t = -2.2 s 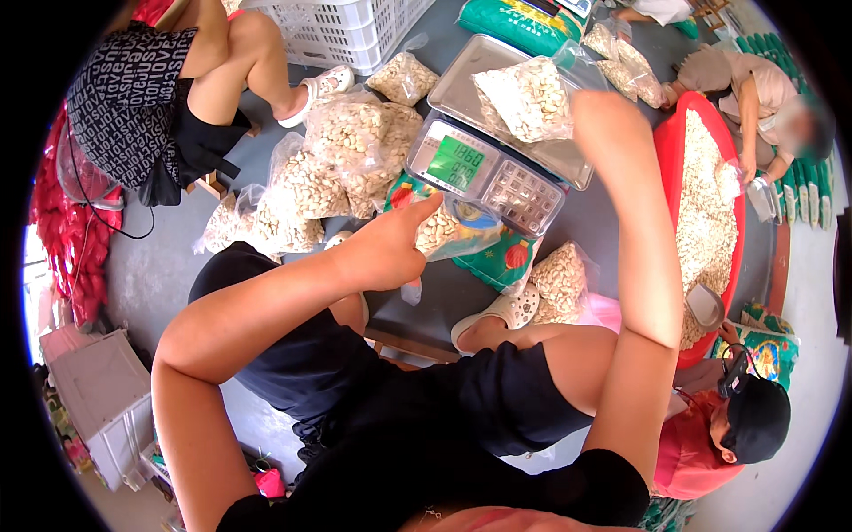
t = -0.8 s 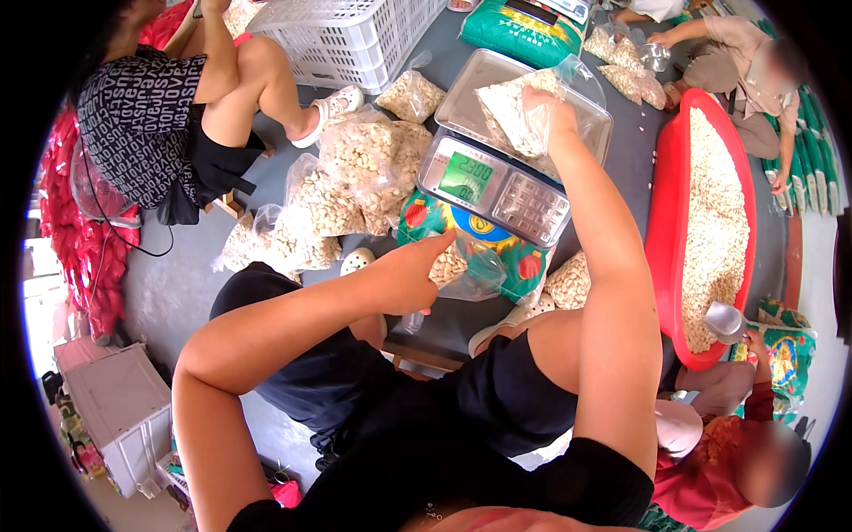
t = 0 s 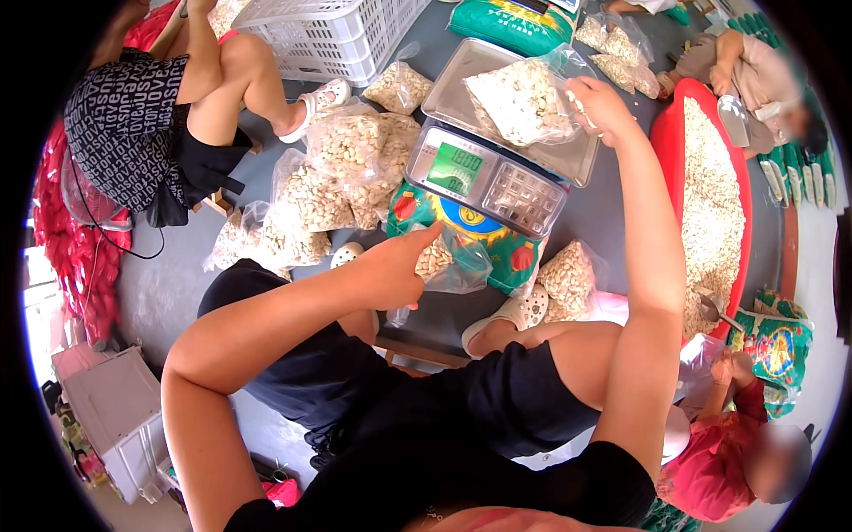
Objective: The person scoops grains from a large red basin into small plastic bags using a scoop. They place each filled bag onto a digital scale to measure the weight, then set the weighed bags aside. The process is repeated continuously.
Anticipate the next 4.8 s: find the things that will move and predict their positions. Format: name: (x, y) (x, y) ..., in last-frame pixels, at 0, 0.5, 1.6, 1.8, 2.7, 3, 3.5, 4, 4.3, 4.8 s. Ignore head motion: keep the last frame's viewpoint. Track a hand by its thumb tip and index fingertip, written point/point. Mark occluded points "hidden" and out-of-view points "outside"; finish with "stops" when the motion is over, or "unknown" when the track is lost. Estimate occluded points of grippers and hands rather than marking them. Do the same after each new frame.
small clear bag with a few grains: (450, 259) (445, 256) (456, 259) (443, 268) (401, 266) (351, 258) (349, 260) (416, 295) (429, 287) (464, 293)
clear bag filled with grains: (524, 100) (524, 100) (524, 100) (524, 100) (364, 69) (361, 67) (397, 89) stops
clear bag filled with grains: (568, 277) (568, 277) (568, 277) (568, 277) (568, 277) (568, 277) (568, 277) (568, 277) (568, 277) (593, 285)
left hand: (413, 289)/(432, 226) (422, 273)/(432, 230) (407, 289)/(427, 228) (401, 296)/(421, 236) (384, 304)/(415, 236) (357, 323)/(396, 257) (370, 320)/(400, 251) (361, 312)/(409, 255) (378, 289)/(418, 241) (409, 300)/(448, 248)
right hand: (566, 79)/(566, 92) (430, 240)/(433, 234) (574, 83)/(590, 87) (565, 82)/(572, 113) outside (364, 18)/(375, 34) (431, 75)/(446, 73) (611, 261)/(620, 263) (578, 283)/(588, 282) (583, 272)/(587, 277)

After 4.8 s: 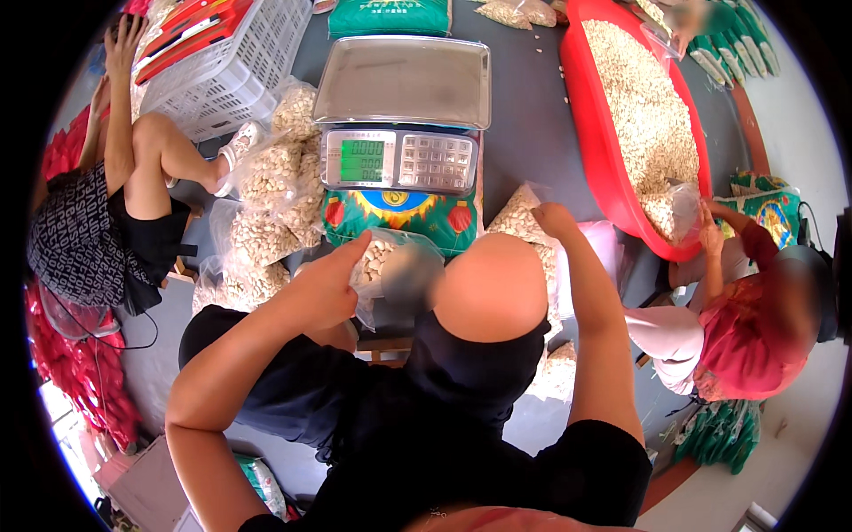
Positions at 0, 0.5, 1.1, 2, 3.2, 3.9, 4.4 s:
small clear bag with a few grains: (391, 269) (382, 283) (391, 268) hidden (352, 266) (355, 250) (356, 232)
clear bag filled with grains: (520, 214) (541, 105) (395, 71) (382, 70) (363, 73) stops
left hand: (341, 293)/(363, 233) (358, 306)/(376, 253) (380, 299)/(394, 244) unknown
right hand: (531, 210)/(539, 215) (576, 64)/(570, 70) (424, 31)/(446, 49) (418, 59)/(430, 46) (396, 52)/(389, 46) (414, 37)/(411, 27) (377, 210)/(372, 200)

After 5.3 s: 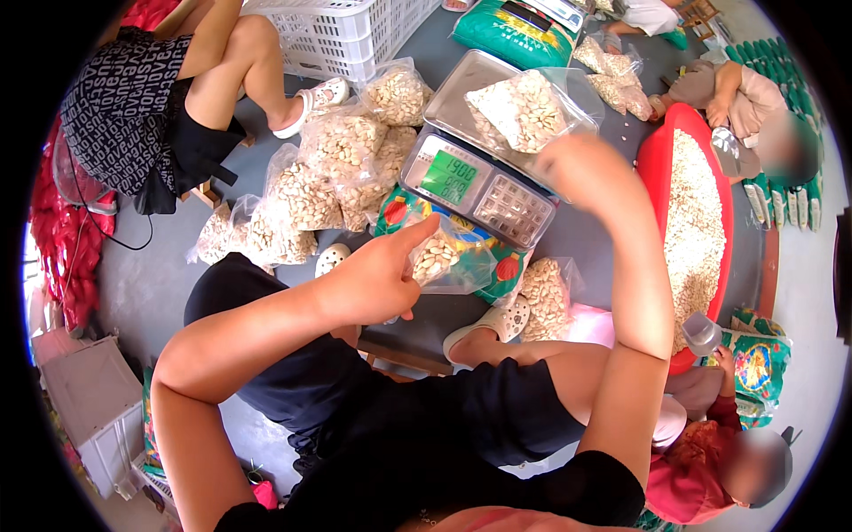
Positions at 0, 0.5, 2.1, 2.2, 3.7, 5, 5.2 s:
small clear bag with a few grains: (449, 259) (443, 271) (426, 255) (425, 254) (455, 264) (430, 278) (443, 269)
left hand: (405, 287)/(430, 222) (400, 294)/(422, 235) (387, 276)/(413, 224) (386, 272)/(412, 221) (415, 280)/(435, 228) (407, 296)/(429, 237) (403, 291)/(428, 234)
right hand: (561, 174)/(548, 173) (518, 105)/(532, 94) (516, 92)/(526, 82) (518, 91)/(528, 82) (527, 90)/(531, 87) (443, 287)/(430, 281) (558, 163)/(561, 153)

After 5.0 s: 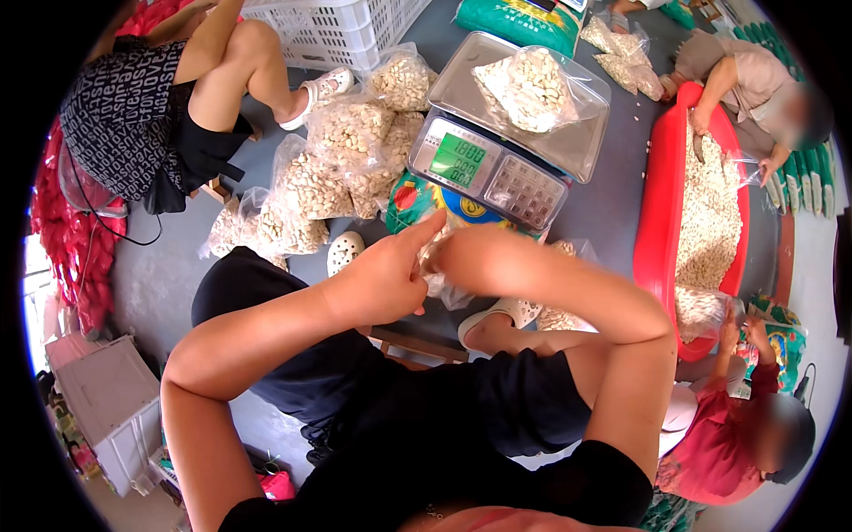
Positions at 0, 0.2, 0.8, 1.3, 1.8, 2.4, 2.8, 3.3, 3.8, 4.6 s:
small clear bag with a few grains: (437, 263) (450, 254) (443, 255) (418, 246) (402, 232) (389, 245) (431, 275) (454, 271) (478, 260) (466, 269)
clear bag filled with grains: (531, 89) (531, 89) (520, 90) (501, 65) (373, 50) outside stops
clear bag filled with grains: (702, 313) (702, 313) (702, 313) (702, 313) (702, 313) (702, 313) (702, 313) (702, 313) (702, 313) (619, 253)
left hand: (413, 283)/(435, 222) (410, 278)/(434, 218) (405, 278)/(425, 219) (391, 277)/(413, 213) (380, 272)/(403, 205) (383, 282)/(411, 218) (382, 292)/(421, 236) (406, 284)/(438, 234) (422, 275)/(460, 232) (407, 280)/(449, 234)
right hand: (452, 272)/(439, 266) (567, 139)/(570, 130) (523, 64)/(544, 97) (523, 9)/(523, 24) outside (379, 69)/(388, 67) (552, 64)/(554, 70) (618, 229)/(632, 230) (561, 254)/(581, 255) (593, 258)/(616, 271)

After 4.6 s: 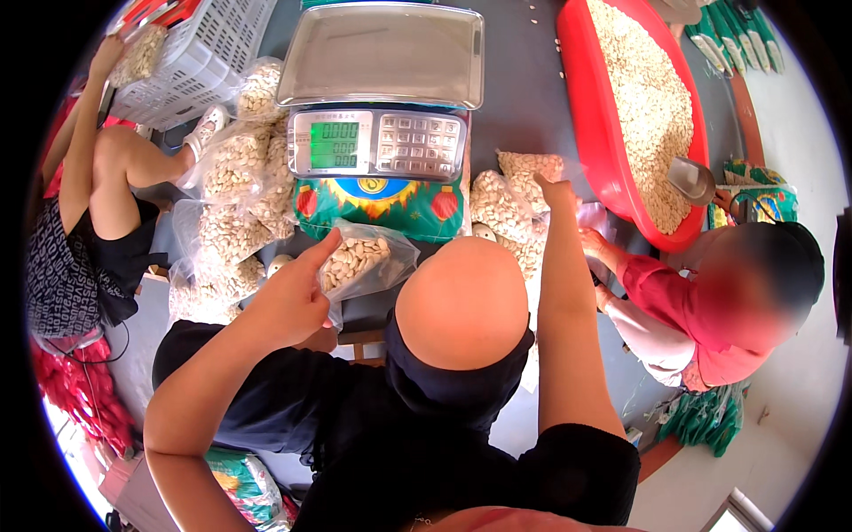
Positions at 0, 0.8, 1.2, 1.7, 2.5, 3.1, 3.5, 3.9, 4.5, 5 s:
small clear bag with a few grains: (365, 261) (344, 276) (346, 283) (361, 271) (363, 264) (352, 272) (339, 267) (331, 266) (310, 261) (324, 261)
clear bag filled with grains: (528, 176) (550, 113) outside (314, 57) (304, 55) (330, 42) (340, 42) (327, 52) stops
left hand: (310, 299)/(335, 233) (315, 308)/(336, 237) (332, 318)/(339, 246) (346, 311)/(355, 241) (340, 305)/(358, 236) (318, 300)/(333, 232) (312, 296)/(327, 227) (300, 302)/(315, 233) (284, 298)/(297, 230) (292, 294)/(303, 228)
right hand: (534, 180)/(565, 184) (599, 88)/(596, 81) outside outside (386, 4)/outside (431, 11)/(445, 12) (419, 34)/(426, 31) (380, 60)/(383, 36) (372, 19)/(387, 8) (386, 11)/outside

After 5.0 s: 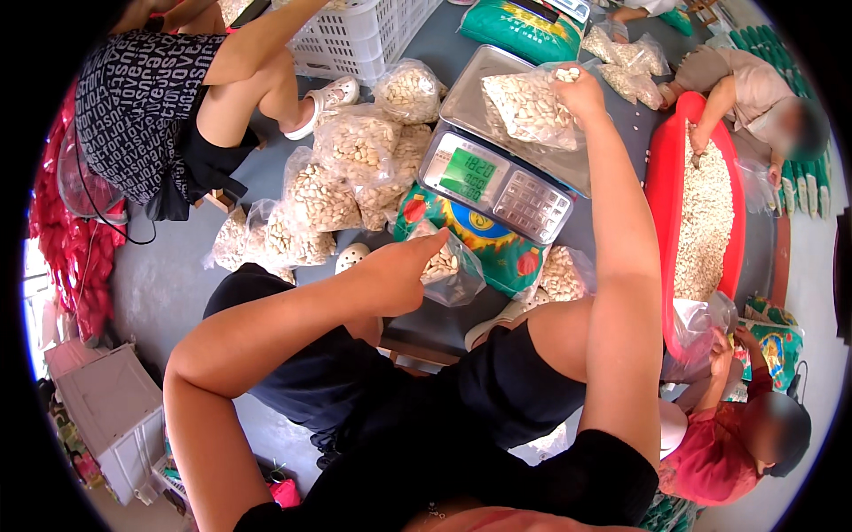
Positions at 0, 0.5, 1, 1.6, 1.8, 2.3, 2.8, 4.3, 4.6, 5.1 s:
small clear bag with a few grains: (450, 267) (455, 262) (470, 292) (471, 267) (472, 271) (464, 266) (456, 271) (462, 274) (455, 273) (452, 266)
left hand: (409, 284)/(439, 232) (418, 286)/(439, 225) (446, 296)/(467, 233) (431, 291)/(458, 231) (433, 291)/(461, 233) (426, 292)/(454, 235) (421, 293)/(446, 235) (424, 293)/(455, 238) (416, 298)/(445, 245) (417, 287)/(449, 230)
right hand: (551, 83)/(554, 72) (528, 166)/(528, 153) (441, 286)/(438, 280) (551, 173)/(546, 172) (557, 114)/(548, 113) (519, 95)/(533, 90) (553, 76)/(557, 76) (552, 96)/(554, 104) (531, 102)/(542, 106) (552, 88)/(559, 93)

